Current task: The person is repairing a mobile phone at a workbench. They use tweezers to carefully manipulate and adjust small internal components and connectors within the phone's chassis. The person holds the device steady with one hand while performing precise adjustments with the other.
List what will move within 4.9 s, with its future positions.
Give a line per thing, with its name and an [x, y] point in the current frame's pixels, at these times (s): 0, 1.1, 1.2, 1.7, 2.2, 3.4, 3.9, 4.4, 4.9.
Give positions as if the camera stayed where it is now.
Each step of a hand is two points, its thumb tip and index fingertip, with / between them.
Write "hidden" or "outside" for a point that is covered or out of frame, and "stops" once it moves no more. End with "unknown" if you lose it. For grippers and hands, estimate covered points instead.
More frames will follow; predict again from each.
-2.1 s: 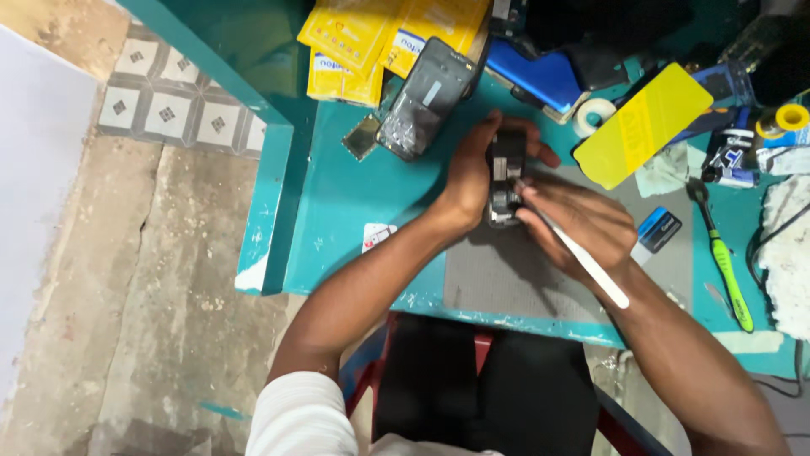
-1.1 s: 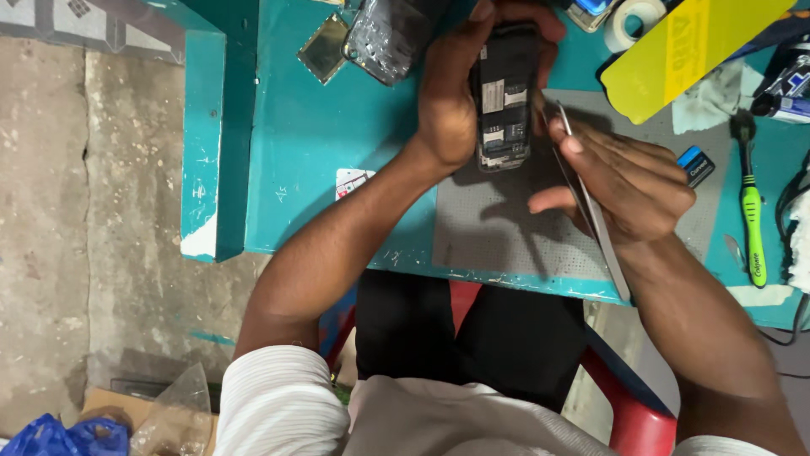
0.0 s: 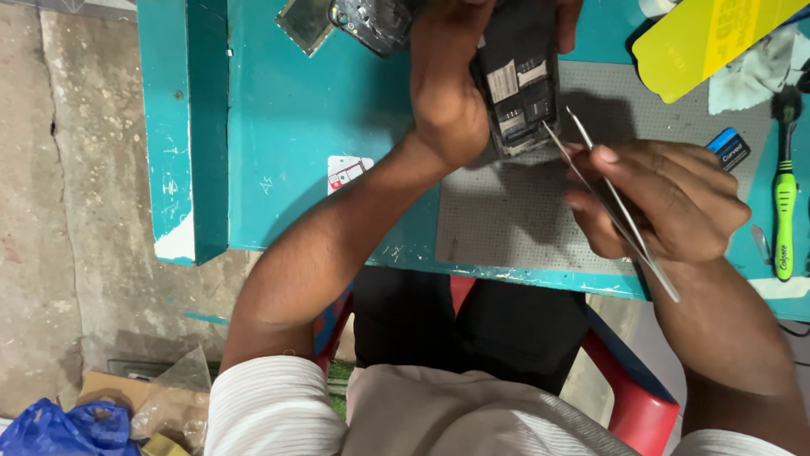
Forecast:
black keypad phone with open back: [518, 73] [519, 80] [519, 78] [515, 71] [517, 73] [534, 89] stops
silver metal tweezers: [616, 209] [584, 217] [585, 217] [581, 215] [585, 219] [624, 226] [615, 222] stops
left hand: [475, 1]/[551, 9] outside/[546, 45] outside/[546, 39] outside/[533, 35] outside/[543, 40] [512, 40]/[536, 54] [510, 39]/[531, 57] [505, 36]/[532, 51] [507, 38]/[541, 53]
right hand: [567, 196]/[598, 149] [542, 170]/[559, 166] [541, 168]/[558, 163] [532, 155]/[540, 154] [533, 160]/[543, 157] [574, 172]/[594, 174] [571, 165]/[591, 173] stops

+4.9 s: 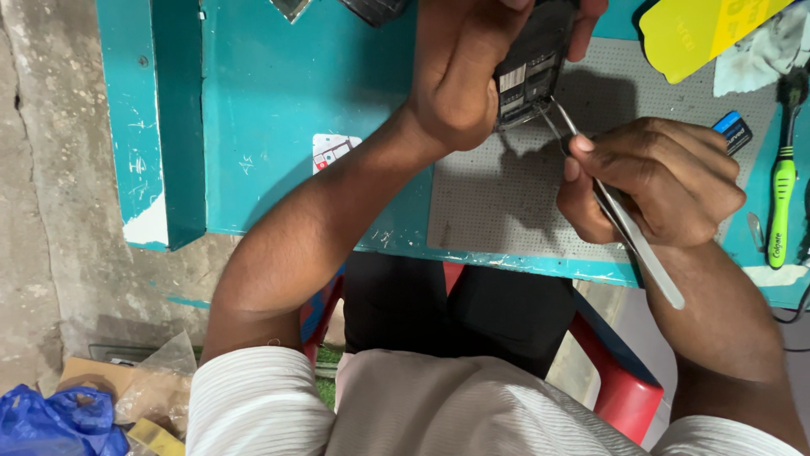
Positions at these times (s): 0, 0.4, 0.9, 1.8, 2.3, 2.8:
left hand: outside/[547, 16] [518, 5]/[545, 24] [519, 10]/[557, 25] outside/[557, 19] outside [512, 1]/[538, 2]

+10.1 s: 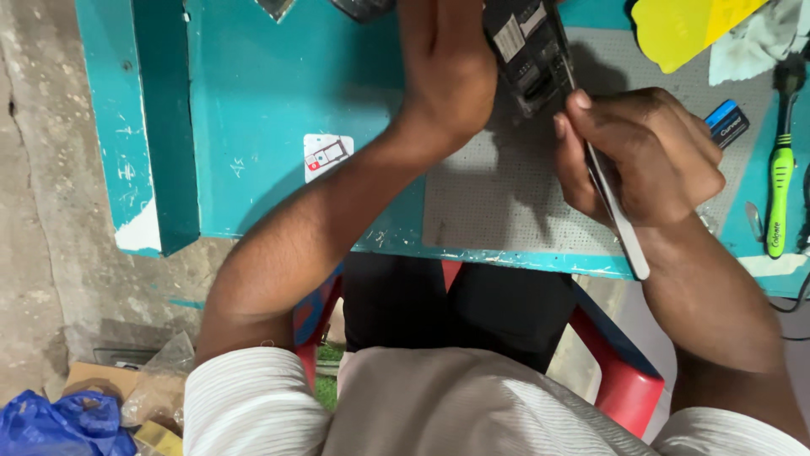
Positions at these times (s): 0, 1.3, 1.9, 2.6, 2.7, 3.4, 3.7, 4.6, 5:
black keypad phone with open back: hidden [525, 40] [529, 53] [536, 61] [538, 63] [540, 66] [548, 64] [565, 92] [570, 70]
silver metal tweezers: [599, 168] [620, 157] [613, 165] [618, 163] [616, 163] [613, 170] [620, 172] [640, 188] [683, 164]
right hand: [562, 99]/[583, 110] [570, 107]/[605, 94] [559, 116]/[595, 100] [565, 117]/[600, 97] [560, 121]/[597, 100] [559, 129]/[597, 110] [570, 133]/[607, 108] [586, 175]/[625, 134] [663, 165]/[677, 107]

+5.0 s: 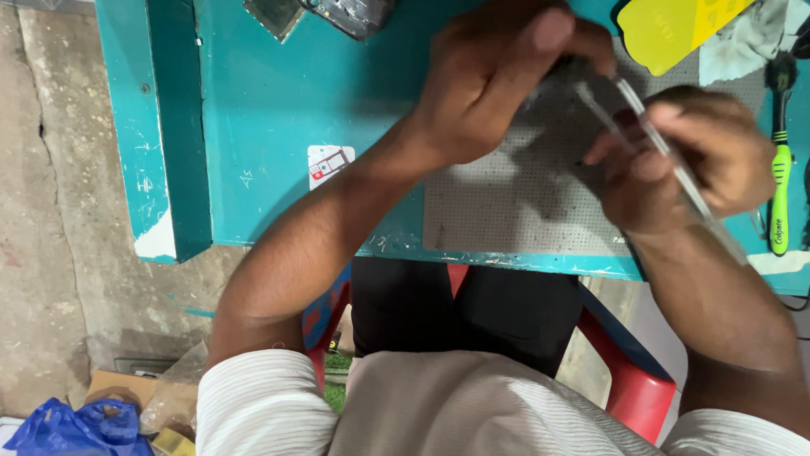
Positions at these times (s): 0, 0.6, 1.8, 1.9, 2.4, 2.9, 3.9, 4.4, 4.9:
black keypad phone with open back: [551, 79] [565, 38] [520, 8] [528, 21] [539, 33] [558, 67] [552, 96] stops
silver metal tweezers: [671, 165] [747, 103] [670, 152] [686, 141] [715, 121] [737, 168] [734, 186] [735, 175] [727, 174]
left hand: [539, 34]/[586, 56] [552, 5]/outside outside outside [493, 33]/[600, 8] [528, 85]/[598, 36] [542, 75]/[584, 47] [540, 69]/[576, 40] [546, 67]/[574, 36]
right hand: [651, 166]/[662, 111] [757, 72]/[724, 44] [581, 112]/[605, 72] [601, 97]/[622, 67] [627, 92]/[679, 42] [616, 130]/[645, 104] [619, 135]/[647, 112] [621, 121]/[647, 102] [605, 117]/[639, 101]

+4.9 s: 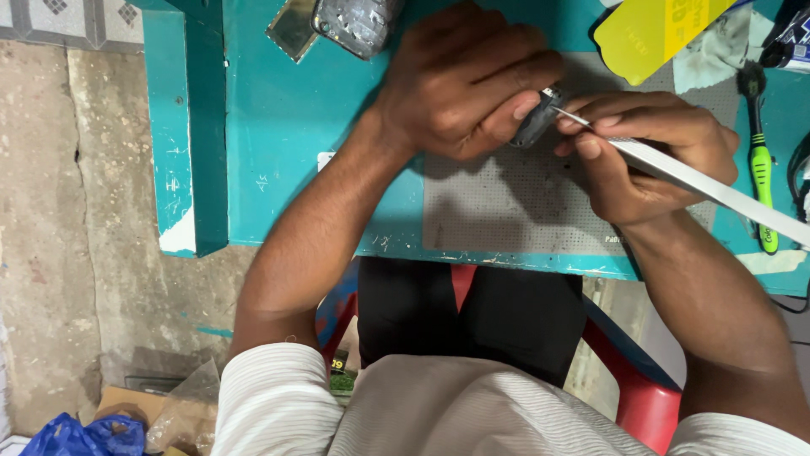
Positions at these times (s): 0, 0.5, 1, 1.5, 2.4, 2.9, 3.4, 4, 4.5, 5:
black keypad phone with open back: [535, 115] [543, 100] [556, 89] [555, 77] [533, 30] [503, 31] [498, 15] [482, 53] [449, 48] [501, 51]
silver metal tweezers: [686, 176] [687, 142] [708, 91] [714, 32] [615, 36] [515, 123] [515, 127] [523, 212] stops
left hand: [526, 89]/[549, 64] [518, 76]/[550, 48] [542, 138]/[576, 40] [547, 103]/[557, 41] [555, 67]/outside [531, 31]/outside [494, 8]/outside [478, 29]/[496, 9] [456, 40]/outside [485, 20]/[505, 1]
right hand: [579, 130]/[607, 116] [570, 112]/[638, 96] [621, 96]/[668, 76] [645, 48]/[650, 52] [563, 68]/[570, 49] [510, 137]/[525, 106] [518, 158]/[518, 148] outside/[457, 423] [524, 401]/[510, 358] [528, 241]/[537, 204]

